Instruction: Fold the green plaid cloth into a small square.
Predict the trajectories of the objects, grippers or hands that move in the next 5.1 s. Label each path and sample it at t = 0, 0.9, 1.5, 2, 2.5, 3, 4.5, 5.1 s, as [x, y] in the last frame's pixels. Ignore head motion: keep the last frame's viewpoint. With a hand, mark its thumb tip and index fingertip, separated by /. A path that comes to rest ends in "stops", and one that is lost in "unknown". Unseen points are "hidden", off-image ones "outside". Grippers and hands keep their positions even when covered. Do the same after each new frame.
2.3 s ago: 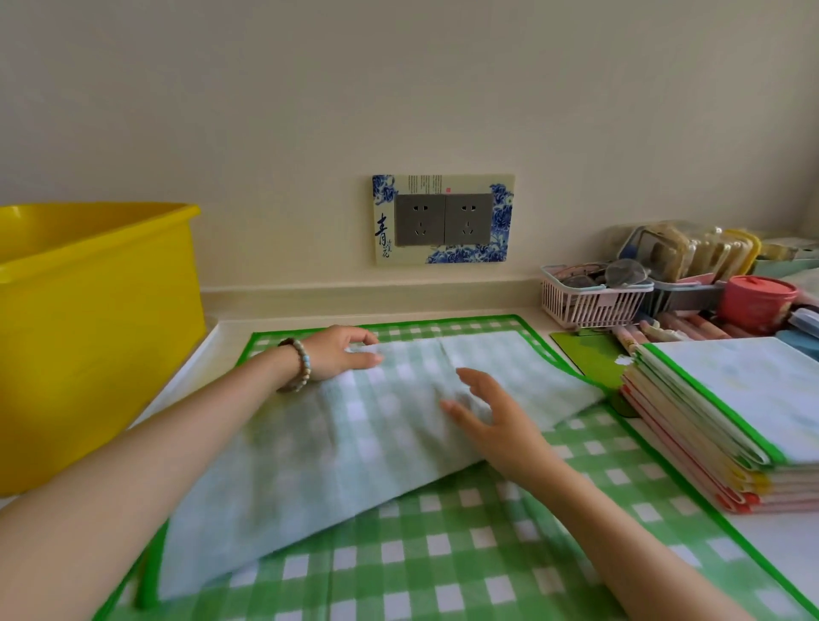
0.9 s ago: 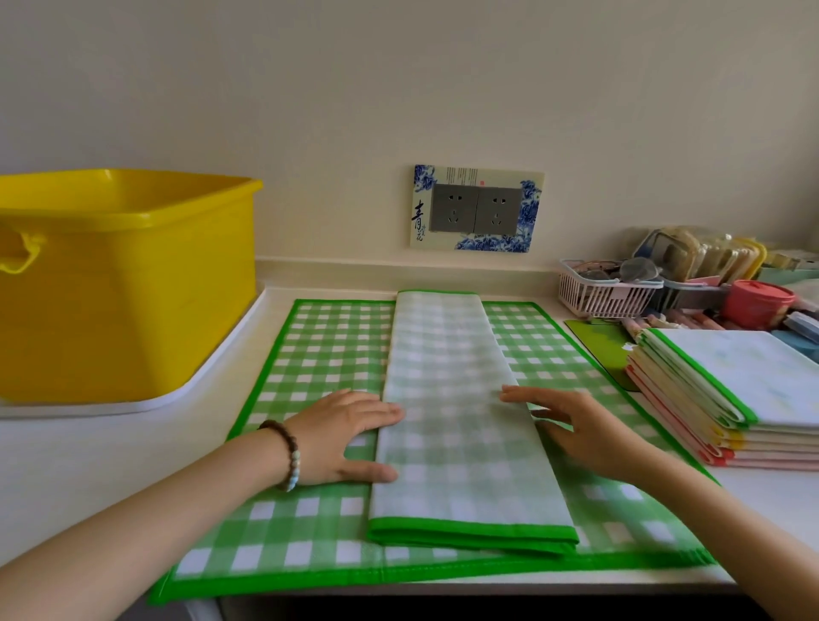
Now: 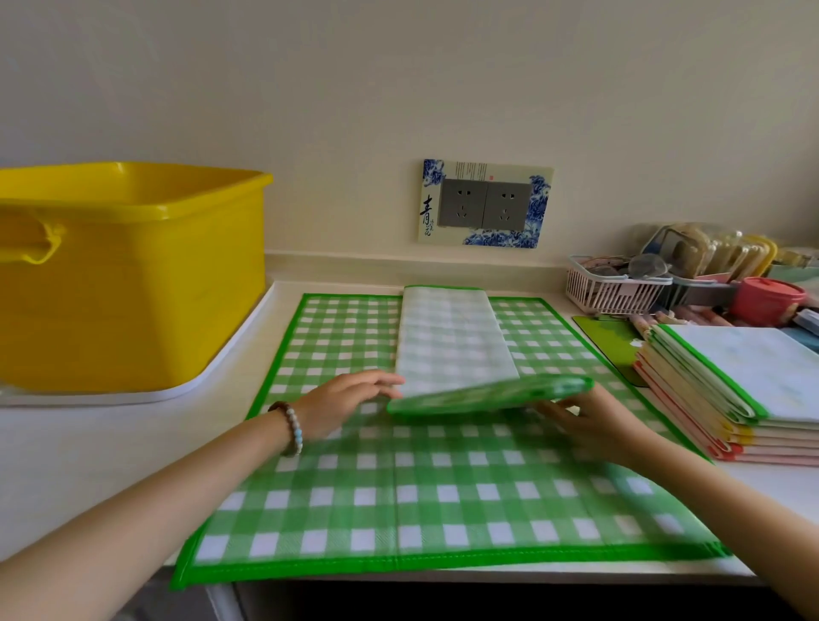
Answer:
green plaid cloth: [458, 362] [455, 347] [456, 344] [457, 346] [458, 346] [456, 343] [469, 348] [453, 354]
left hand: [389, 381]/[408, 382] [435, 386]/[445, 368] [451, 413]/[461, 391] [434, 418]/[447, 392] [422, 422]/[425, 382] [429, 428]/[422, 376] [416, 376]/[402, 381] [414, 353]/[397, 326]
right hand: [532, 413]/[517, 403] [506, 370]/[517, 384] [471, 416]/[454, 385] [509, 425]/[484, 392] [524, 401]/[509, 375] [503, 389]/[493, 379] [510, 380]/[509, 382] [497, 362]/[510, 364]

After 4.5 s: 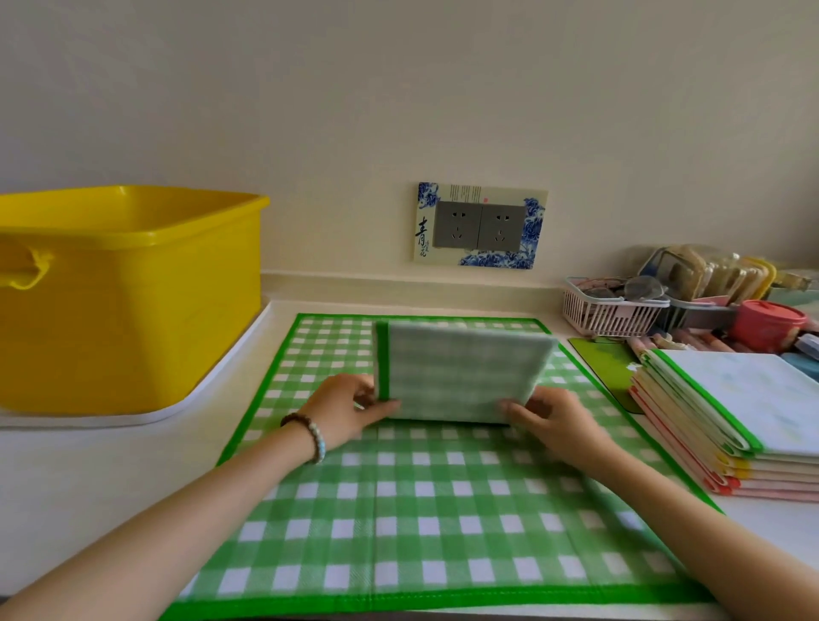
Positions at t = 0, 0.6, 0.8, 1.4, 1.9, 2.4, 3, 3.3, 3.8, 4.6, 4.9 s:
green plaid cloth: [457, 373] [443, 378] [445, 377] [437, 381] [442, 382] [437, 384] [441, 385] [443, 384] [445, 379] [452, 359] [527, 322]
left hand: [403, 401]/[390, 405] [403, 376]/[387, 348] [419, 372]/[416, 352] [414, 379]/[414, 359] [423, 363]/[413, 352] [412, 359]/[407, 338] [411, 358]/[405, 337] [413, 348]/[403, 333] [418, 383]/[381, 353] [416, 365]/[382, 347] [475, 300]/[465, 333]
right hand: [499, 406]/[498, 408] [487, 386]/[501, 388] [486, 386]/[501, 388] [430, 369]/[425, 348] [462, 372]/[474, 352] [445, 354]/[447, 335] [454, 359]/[466, 341] [468, 359]/[483, 341] [474, 363]/[495, 364] [468, 352]/[490, 333] [547, 319]/[557, 298]

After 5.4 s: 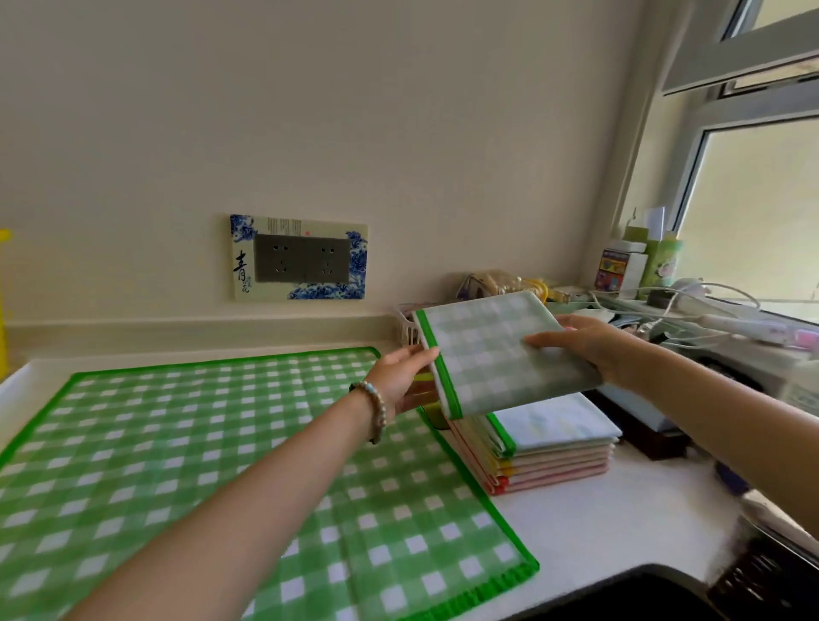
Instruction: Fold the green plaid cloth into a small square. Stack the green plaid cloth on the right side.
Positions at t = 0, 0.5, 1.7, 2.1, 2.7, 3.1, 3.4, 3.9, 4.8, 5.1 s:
green plaid cloth: [502, 353] [532, 392] stops
green plaid cloth: [230, 455] [230, 455] [230, 455] [230, 455] [230, 455] [199, 521] [201, 509] [243, 448] [245, 440] [245, 437]
left hand: [439, 352]/[442, 352] [483, 393]/[474, 391] [354, 399]/[336, 384] [214, 534]/[208, 482] outside/[186, 591] outside outside [129, 389]/[122, 390] [193, 491]/[195, 451] [192, 490]/[194, 451]
right hand: [522, 342]/[529, 329] [550, 377]/[559, 370] [426, 336]/[436, 312] [263, 488]/[282, 433] [221, 593]/[229, 533] outside outside [291, 383]/[299, 380] [218, 450]/[227, 436] [202, 475]/[216, 439]

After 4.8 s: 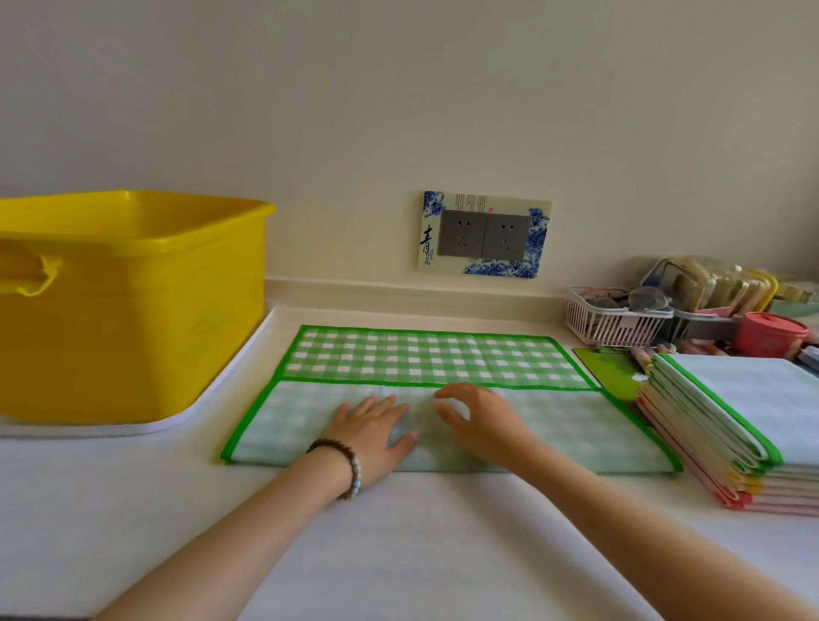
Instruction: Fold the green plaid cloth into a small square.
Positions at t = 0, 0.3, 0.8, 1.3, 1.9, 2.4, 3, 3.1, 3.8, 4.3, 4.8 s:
left hand: [417, 431]/[409, 398] [416, 430]/[408, 397] [440, 460]/[408, 396] [441, 460]/[409, 395] [407, 457]/[387, 401] [364, 443]/[357, 396] [387, 464]/[402, 450] [386, 460]/[402, 448] [385, 436]/[387, 439] [387, 334]/[376, 337] [421, 382]/[415, 355]
right hand: [434, 401]/[434, 390] [420, 420]/[423, 391] [535, 422]/[535, 394] [511, 430]/[509, 398] [451, 452]/[445, 411] [452, 452]/[444, 411] [451, 450]/[446, 411] [452, 451]/[446, 412] [527, 460]/[547, 488] [519, 349]/[523, 352] [488, 334]/[492, 336]

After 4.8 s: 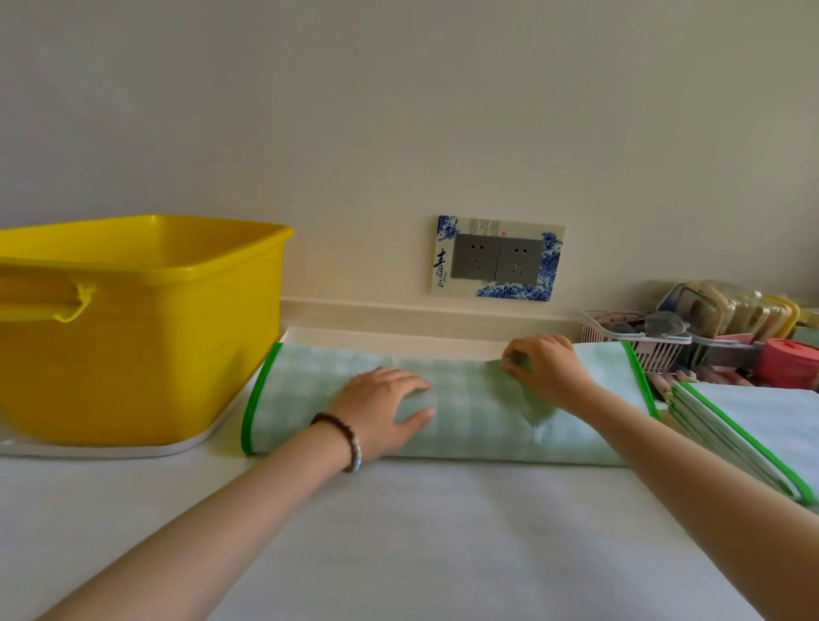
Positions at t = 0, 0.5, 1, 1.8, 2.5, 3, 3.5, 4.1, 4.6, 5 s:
green plaid cloth: [454, 410] [443, 423] [444, 423] [446, 424] [445, 424] [448, 425] [443, 424] [458, 457] [460, 466] [459, 467]
left hand: [437, 410]/[430, 381] [434, 442]/[424, 407] [434, 443]/[422, 405] [438, 447]/[423, 407] [426, 450]/[415, 411] [372, 419]/[347, 405] [427, 412]/[418, 401] [435, 473]/[435, 443] [392, 530]/[407, 455] [384, 587]/[404, 462]
right hand: [504, 360]/[507, 361] [474, 383]/[471, 375] [437, 420]/[440, 397] [558, 428]/[561, 404] [451, 448]/[451, 415] [451, 449]/[451, 414] [447, 453]/[432, 447] [502, 423]/[497, 415] [537, 498]/[509, 460] [537, 495]/[498, 479]

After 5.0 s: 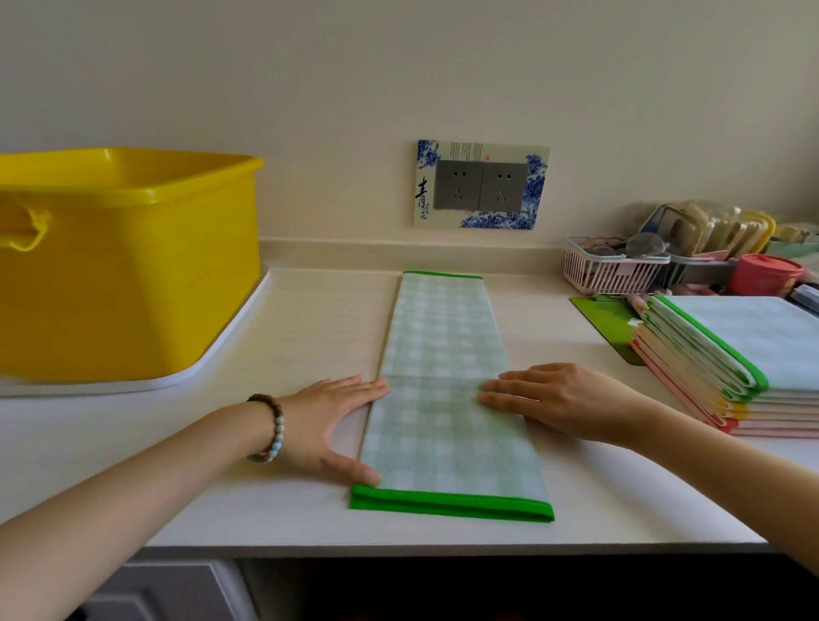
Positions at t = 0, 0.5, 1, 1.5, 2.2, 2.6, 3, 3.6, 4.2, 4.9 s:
green plaid cloth: [445, 380] [444, 380] [445, 381] [452, 334] [448, 329] [443, 325] [442, 326] [444, 328] [441, 325] [457, 381]
left hand: [378, 481]/[393, 381] [376, 489]/[391, 381] [376, 487]/[391, 382] [384, 373]/[389, 365] [421, 374]/[433, 358] [427, 395]/[433, 364] [429, 397]/[439, 365] [438, 401]/[444, 369] [409, 386]/[415, 363] [370, 400]/[449, 381]
right hand: [518, 401]/[482, 390] [511, 410]/[482, 382] [512, 406]/[479, 390] [504, 354]/[505, 361] [492, 350]/[508, 346] [456, 391]/[437, 366] [469, 396]/[447, 368] [510, 386]/[496, 363] [482, 366]/[474, 361] [530, 457]/[509, 406]

